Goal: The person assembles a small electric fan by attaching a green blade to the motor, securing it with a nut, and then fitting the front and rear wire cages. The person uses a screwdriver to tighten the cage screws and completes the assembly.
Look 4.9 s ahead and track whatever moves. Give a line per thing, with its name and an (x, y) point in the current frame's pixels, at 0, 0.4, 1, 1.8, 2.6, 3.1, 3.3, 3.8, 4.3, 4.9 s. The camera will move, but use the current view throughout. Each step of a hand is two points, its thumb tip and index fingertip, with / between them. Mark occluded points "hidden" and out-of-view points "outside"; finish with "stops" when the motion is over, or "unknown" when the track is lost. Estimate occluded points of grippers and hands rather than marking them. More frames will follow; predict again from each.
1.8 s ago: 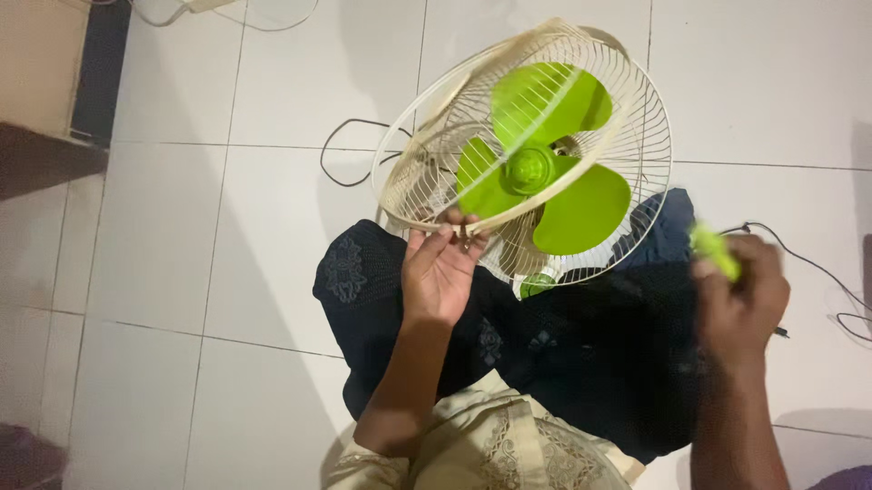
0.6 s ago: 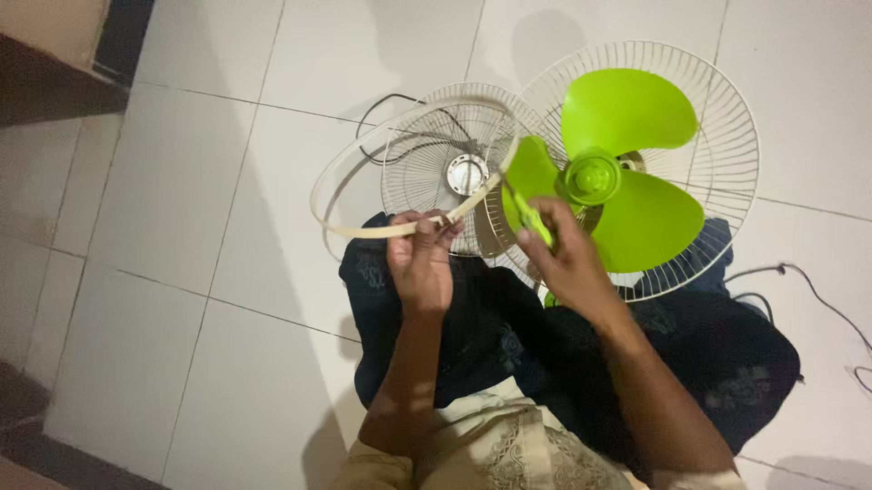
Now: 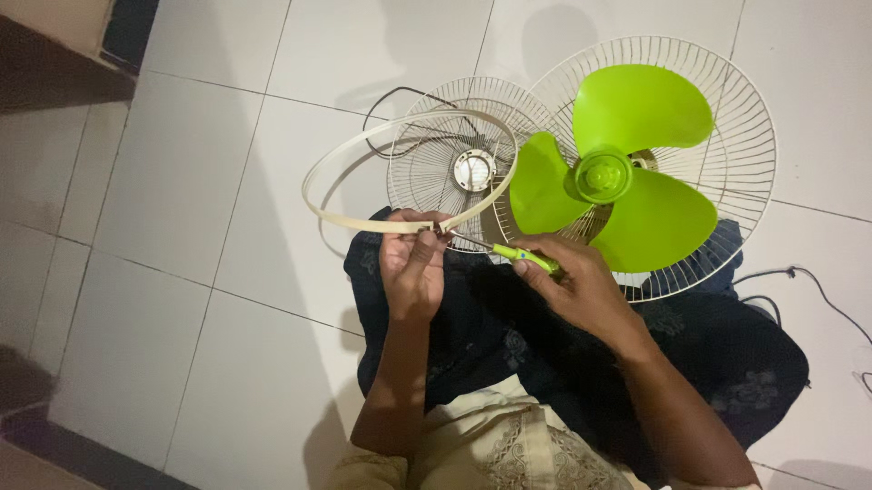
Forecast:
cream plastic rim ring: (410, 170) (414, 173) (412, 176) (417, 179) (419, 166) (441, 125) (428, 113) (415, 107) (431, 96) (465, 97)
SONUS front wire cage: (471, 167) (471, 167) (471, 167) (471, 167) (471, 167) (471, 167) (471, 167) (471, 167) (498, 161) (511, 148)
green-handled screwdriver: (511, 253) (500, 255) (495, 253) (487, 247) (612, 227) hidden hidden hidden (648, 236) (648, 236)
fan body with green blades and rear cage: (602, 177) (602, 177) (602, 177) (602, 177) (602, 177) (602, 177) (602, 177) (607, 179) (645, 130) (663, 87)
left hand: (429, 234)/(419, 217) (418, 240)/(412, 223) (415, 252)/(428, 234) (426, 255)/(442, 241) (421, 236)/(425, 227) (408, 164)/(413, 165) (405, 156)/(408, 162) (407, 173)/(404, 175) (414, 180)/(412, 181) (414, 177)/(416, 167)
right hand: (518, 268)/(515, 245) (505, 268)/(501, 245) (507, 256)/(503, 257) (515, 260)/(508, 238) (617, 237)/(624, 218) (654, 219)/(666, 202) (653, 224)/(677, 208) (545, 260)/(565, 248) (573, 215)/(604, 205) (583, 176)/(626, 170)

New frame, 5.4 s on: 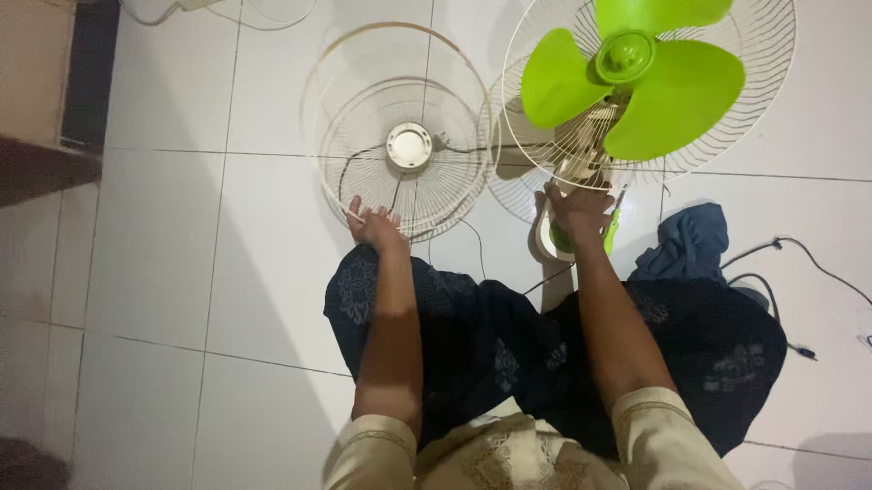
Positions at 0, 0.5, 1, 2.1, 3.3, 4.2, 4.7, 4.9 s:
cream plastic rim ring: (399, 128) (378, 110) (322, 88) (328, 74) (451, 88) (613, 129) (704, 145) (750, 138)
SONUS front wire cage: (407, 150) (393, 125) (358, 96) (371, 81) (480, 96) (597, 158) (659, 160) (703, 142)
fan body with green blades and rear cage: (620, 82) (667, 81) (611, 94) (616, 112) (584, 128) stops
left hand: (373, 216)/(357, 198) (366, 211)/(352, 198) (362, 207)/(337, 194) (370, 194)/(349, 179) (386, 194)/(363, 162) (494, 209)/(479, 167) (544, 233)/(524, 196) (601, 278)/(572, 212)
right hand: (545, 188)/(582, 195) (561, 182)/(596, 173) (513, 191)/(566, 182) (504, 219)/(524, 197) (649, 160)/(595, 112) (700, 218)/(751, 200) (543, 209)/(571, 157) (602, 189)/(621, 151)

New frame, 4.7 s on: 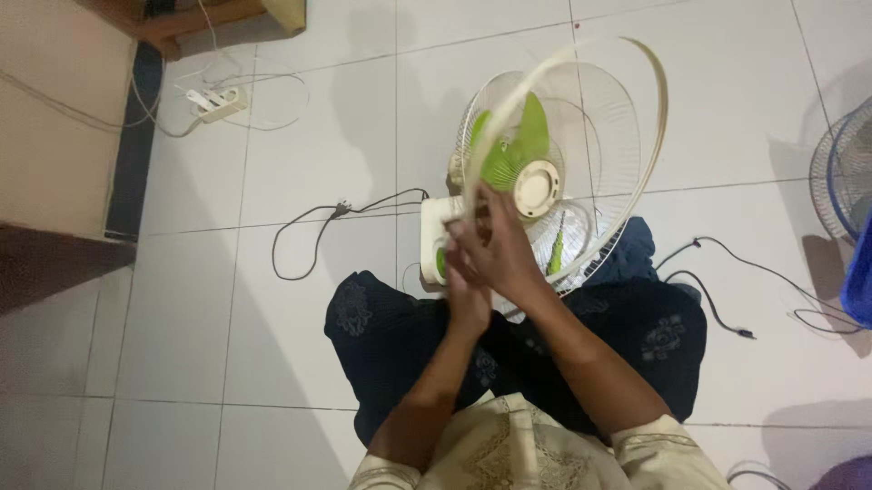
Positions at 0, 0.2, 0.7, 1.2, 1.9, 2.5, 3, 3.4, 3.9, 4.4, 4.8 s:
cream plastic rim ring: (565, 163) (586, 152) (691, 167) (768, 189) (664, 181) (538, 127) (571, 141) (567, 154) (553, 169) (545, 189) (534, 197)
SONUS front wire cage: (542, 180) (557, 159) (573, 154) (486, 142) (478, 138) (514, 154) (568, 161) (565, 177) (552, 191) (544, 212) (532, 219)
left hand: (480, 254)/(463, 228) (524, 282)/(494, 231) (460, 195)/(497, 194) (391, 209)/(411, 227) (391, 222)/(413, 220) (425, 237)/(444, 239) (419, 199)/(421, 181) (416, 212)/(426, 198) (401, 204)/(418, 199) (399, 189)/(414, 192) (396, 202)/(407, 207)
right hand: (458, 227)/(477, 186) (495, 204)/(507, 175) (716, 223)/(710, 182) outside/(838, 200) outside/(862, 253) (654, 206)/(648, 198) (692, 227)/(692, 200) (691, 223)/(670, 199) (690, 219)/(665, 202) (688, 218)/(657, 218) (675, 218)/(648, 215)

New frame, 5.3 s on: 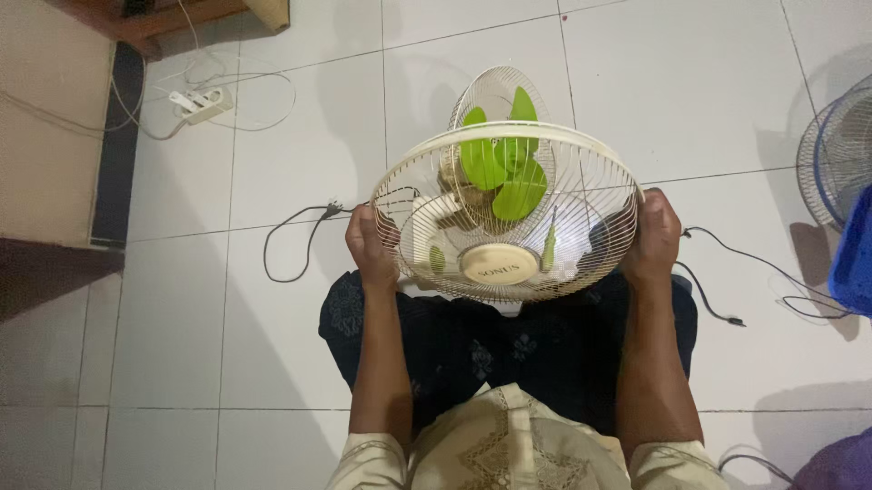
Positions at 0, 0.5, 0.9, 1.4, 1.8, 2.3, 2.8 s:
cream plastic rim ring: (505, 197) (498, 211) (496, 216) (466, 156) (463, 129) (466, 119) (471, 125)
SONUS front wire cage: (503, 227) (495, 236) (493, 241) (459, 183) (453, 156) (465, 153) (470, 157)
left hand: (367, 212)/(382, 223) (347, 237)/(367, 236) (347, 233)/(369, 223) (323, 212)/(354, 221) (324, 207)/(353, 204) (316, 210)/(343, 194) (316, 216)/(344, 202)
right hand: (657, 198)/(626, 211) (643, 189)/(627, 175) (644, 205)/(623, 197) (626, 207)/(593, 206) (606, 205)/(589, 187) (609, 199)/(599, 181) (612, 210)/(612, 187)

